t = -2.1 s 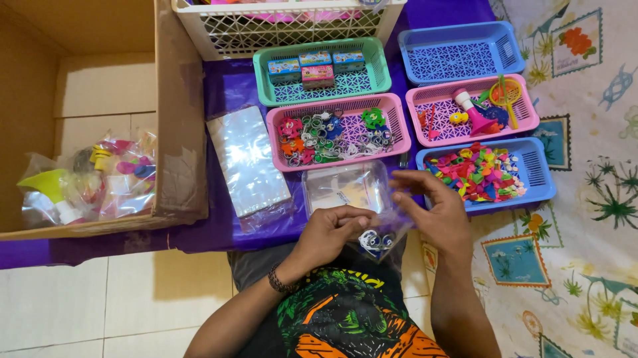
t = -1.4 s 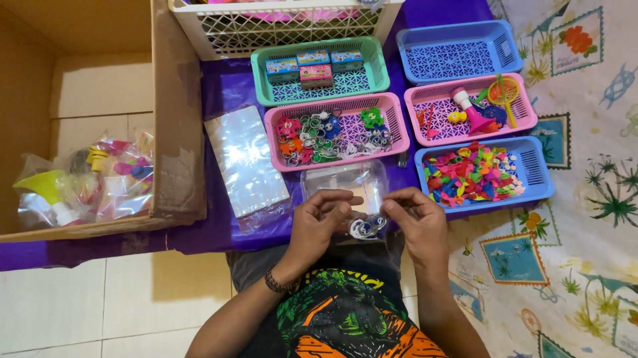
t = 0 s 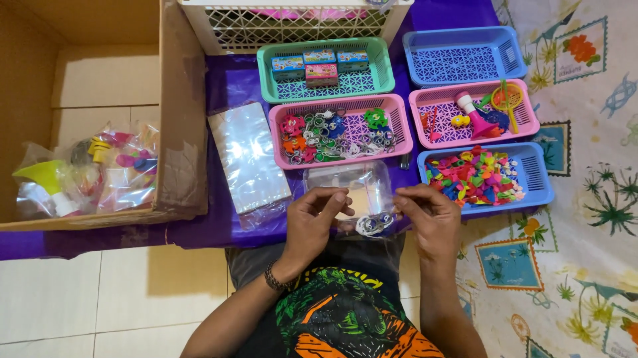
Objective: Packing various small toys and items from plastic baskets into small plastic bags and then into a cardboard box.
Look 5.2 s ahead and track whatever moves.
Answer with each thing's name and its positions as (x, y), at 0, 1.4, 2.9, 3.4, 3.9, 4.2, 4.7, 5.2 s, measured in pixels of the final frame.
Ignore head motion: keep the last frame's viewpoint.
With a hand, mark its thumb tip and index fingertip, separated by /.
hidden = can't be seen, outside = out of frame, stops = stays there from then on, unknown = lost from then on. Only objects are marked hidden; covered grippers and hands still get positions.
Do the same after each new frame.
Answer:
clear bag with blue keychain: (373, 223) (375, 214) (376, 213) (369, 215) (283, 201) (199, 153) (159, 164) (106, 184)
left hand: (343, 196)/(346, 191) (366, 216)/(349, 171) (358, 210)/(366, 187) (354, 212)/(361, 192) (268, 191)/(268, 175) (164, 183)/(114, 154) (151, 184)/(145, 177) (265, 220)/(257, 211)
right hand: (397, 197)/(401, 190) (401, 210)/(399, 210) (394, 206)/(404, 189) (382, 205)/(384, 203) (294, 200)/(297, 187) (205, 153)/(214, 121) (182, 173)/(176, 154) (166, 179)/(143, 172)

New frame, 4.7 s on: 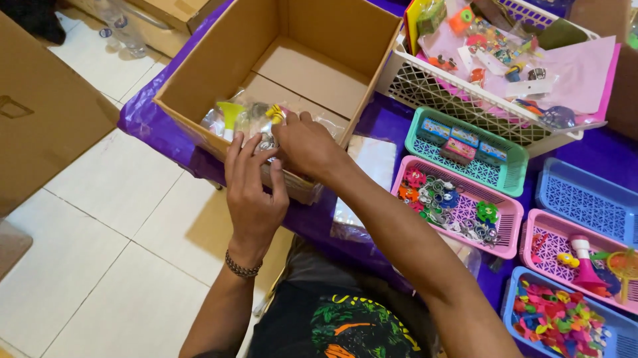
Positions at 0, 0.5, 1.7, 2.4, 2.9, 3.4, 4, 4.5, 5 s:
clear bag with blue keychain: (267, 141) (226, 143) stops
clear plastic bag: hidden hidden (351, 239) (394, 244) (406, 216) (392, 263) (417, 232) (412, 244) (423, 246)
left hand: (277, 158)/(275, 150) (336, 224)/(331, 214) (346, 225)/(349, 214) (361, 213)/(349, 241) (355, 201)/(362, 212) (404, 239)/(401, 197) (382, 218)/(369, 208) (388, 222)/(382, 232) (407, 241)/(403, 237)
right hand: (279, 155)/(281, 139) (305, 159)/(296, 148) (354, 261)/(349, 254) (445, 236)/(450, 230) (497, 241)/(465, 211) (395, 261)/(391, 262) (473, 232)/(462, 243) (445, 234)/(446, 244) (465, 243)/(469, 230)

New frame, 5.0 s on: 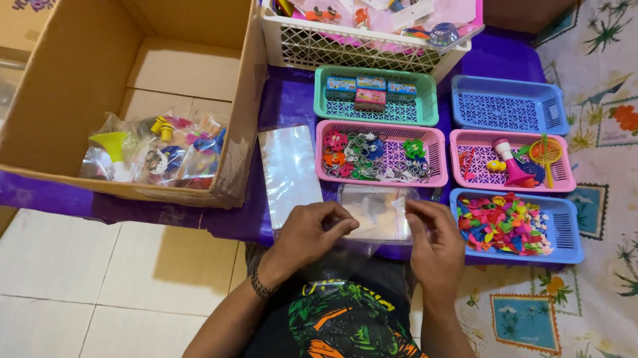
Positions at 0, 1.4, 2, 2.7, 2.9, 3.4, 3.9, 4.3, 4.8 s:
clear plastic bag: (371, 227) (353, 250) (347, 252) (344, 250) (341, 251) (345, 236) (327, 227) (336, 223) (342, 230)
left hand: (356, 225)/(353, 222) (357, 240)/(362, 227) (341, 232)/(345, 225) (346, 225)/(347, 219) (345, 225)/(348, 222) (365, 252)/(362, 240) (302, 208)/(321, 209) (311, 200)/(320, 198) (288, 187)/(313, 182)
right hand: (408, 216)/(410, 203) (366, 241)/(360, 241) (361, 248)/(368, 227) (354, 243)/(361, 235) (351, 247)/(348, 232) (347, 274)/(347, 220) (357, 271)/(357, 217) (344, 270)/(341, 242) (353, 288)/(348, 254)

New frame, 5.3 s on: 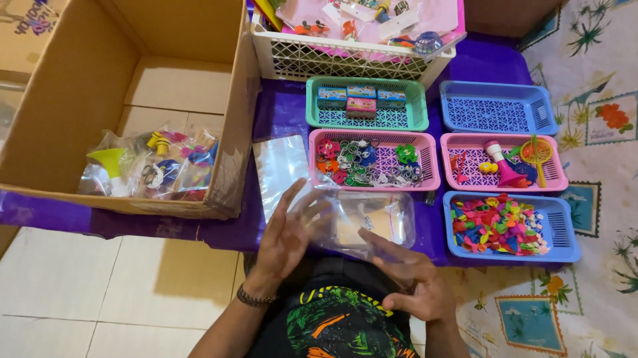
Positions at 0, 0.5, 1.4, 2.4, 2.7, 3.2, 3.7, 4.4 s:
clear plastic bag: (344, 229) (318, 237) (302, 219) (296, 217) (296, 216) (302, 217) (282, 205) (289, 214)
small pink box: (361, 107) (361, 107) (361, 107) (359, 111) (367, 96) (371, 182) (400, 208) (372, 232)
left hand: (281, 209)/(303, 181) (297, 224)/(292, 185) (298, 217)/(303, 183) (277, 198)/(297, 179) (277, 197)/(298, 178) (277, 191)/(304, 181) (275, 198)/(286, 173) (310, 214)/(286, 181)
right hand: (380, 303)/(379, 261) (367, 301)/(349, 258) (360, 291)/(348, 235) (368, 122)/(370, 106) (364, 111)/(378, 97) (386, 182)/(367, 190) (416, 223)/(401, 204) (375, 249)/(384, 233)

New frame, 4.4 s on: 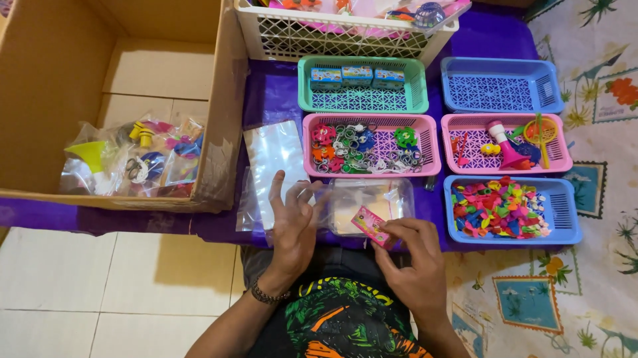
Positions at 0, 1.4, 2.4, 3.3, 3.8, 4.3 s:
clear plastic bag: (284, 207) (319, 207) (386, 268) (367, 247) stops
small pink box: (372, 226) (318, 208) (375, 273) (370, 248) (375, 260) (370, 257)
left hand: (306, 207)/(280, 171) (354, 240)/(355, 198) (362, 262)/(361, 258) (351, 234)/(348, 234) (353, 232)/(358, 222) (352, 229)/(348, 225)
right hand: (375, 241)/(384, 225) (360, 237)/(339, 214) (427, 250)/(395, 252) (381, 229)/(386, 222) (392, 234)/(400, 235) (391, 229)/(393, 227)

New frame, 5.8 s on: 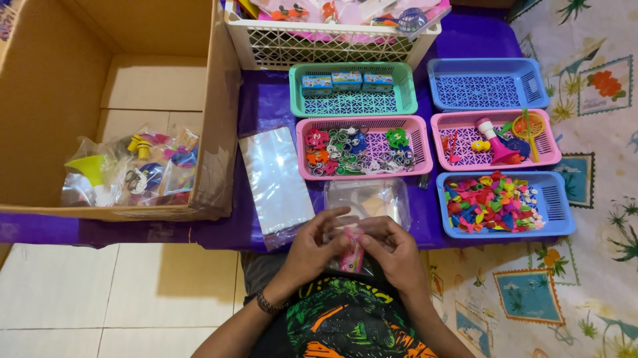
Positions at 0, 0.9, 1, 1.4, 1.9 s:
clear plastic bag: (354, 242) (360, 228) (361, 227) (360, 231) (364, 238)
small pink box: (352, 250) (356, 245) (358, 242) (359, 246) (367, 250)
left hand: (350, 239)/(351, 211) (348, 235)/(349, 208) (335, 225)/(345, 208) (346, 222)/(347, 211) (337, 226)/(342, 225)
right hand: (360, 239)/(360, 227) (376, 225)/(377, 220) (379, 223)/(380, 218) (377, 223)/(375, 216) (386, 224)/(385, 229)

